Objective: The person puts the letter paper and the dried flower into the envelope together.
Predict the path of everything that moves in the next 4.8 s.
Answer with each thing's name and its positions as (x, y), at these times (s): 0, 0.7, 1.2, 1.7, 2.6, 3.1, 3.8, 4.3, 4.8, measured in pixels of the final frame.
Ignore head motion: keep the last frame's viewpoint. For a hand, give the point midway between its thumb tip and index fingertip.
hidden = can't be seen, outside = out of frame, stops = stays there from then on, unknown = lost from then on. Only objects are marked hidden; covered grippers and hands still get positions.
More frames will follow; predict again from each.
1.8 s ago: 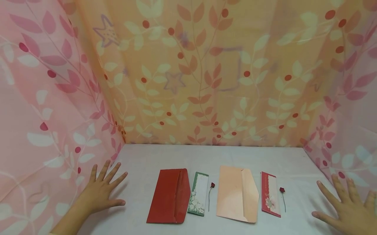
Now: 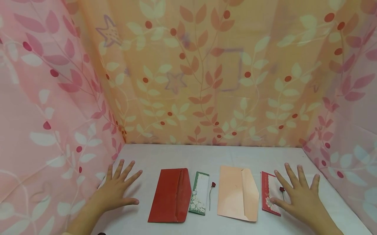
left hand: (139, 188) (153, 189) (164, 190) (174, 193) (179, 196) (179, 198) (179, 201) (178, 202) (175, 201)
right hand: (273, 187) (254, 187) (244, 188) (225, 188) (197, 192) (188, 192) (181, 203) (179, 206) (179, 206)

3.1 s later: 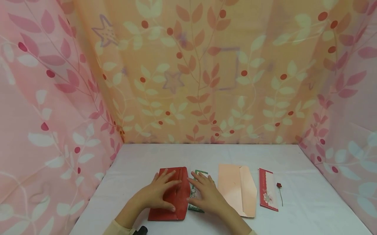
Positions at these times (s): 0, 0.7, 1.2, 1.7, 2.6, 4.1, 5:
right hand: (187, 190) (180, 201) (179, 204) (179, 204) (186, 196) (203, 194) (204, 192)

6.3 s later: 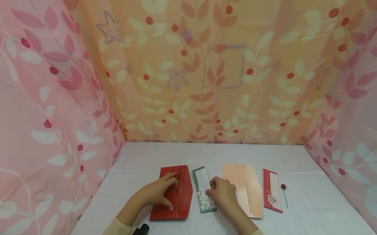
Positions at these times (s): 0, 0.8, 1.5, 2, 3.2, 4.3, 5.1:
green-bordered letter paper: (204, 189) (203, 184) (191, 183) (187, 186) (181, 189) stops
right hand: (207, 190) (207, 183) (197, 185) (192, 188) (185, 186) (180, 187) (181, 192)

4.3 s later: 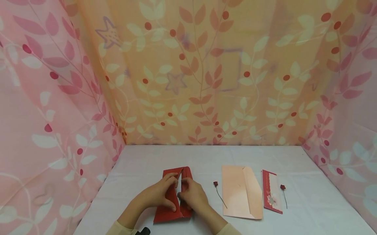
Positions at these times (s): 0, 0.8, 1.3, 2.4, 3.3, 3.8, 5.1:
dried red flower: (219, 195) (219, 195) (219, 195) (219, 195) (219, 194) (220, 193) (196, 185)
right hand: (179, 189) (181, 194) (186, 200) (216, 194) (221, 200) (222, 197) (197, 190)

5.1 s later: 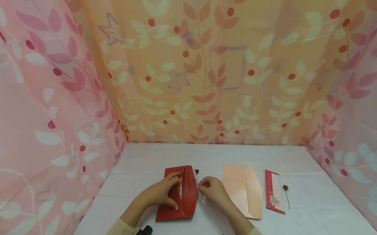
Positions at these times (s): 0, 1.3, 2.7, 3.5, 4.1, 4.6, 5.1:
dried red flower: (199, 184) (184, 188) (181, 186) hidden hidden hidden hidden
right hand: (199, 189) (183, 191) (179, 192) (179, 193) (185, 197) (195, 198) (209, 201)

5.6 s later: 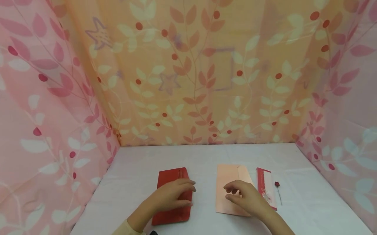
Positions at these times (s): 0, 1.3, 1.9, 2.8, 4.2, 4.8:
left hand: (193, 200) (237, 199) (242, 197) (240, 199) (235, 197) (235, 197)
right hand: (225, 195) (250, 192) (250, 196) (249, 197) (250, 197) (270, 188)

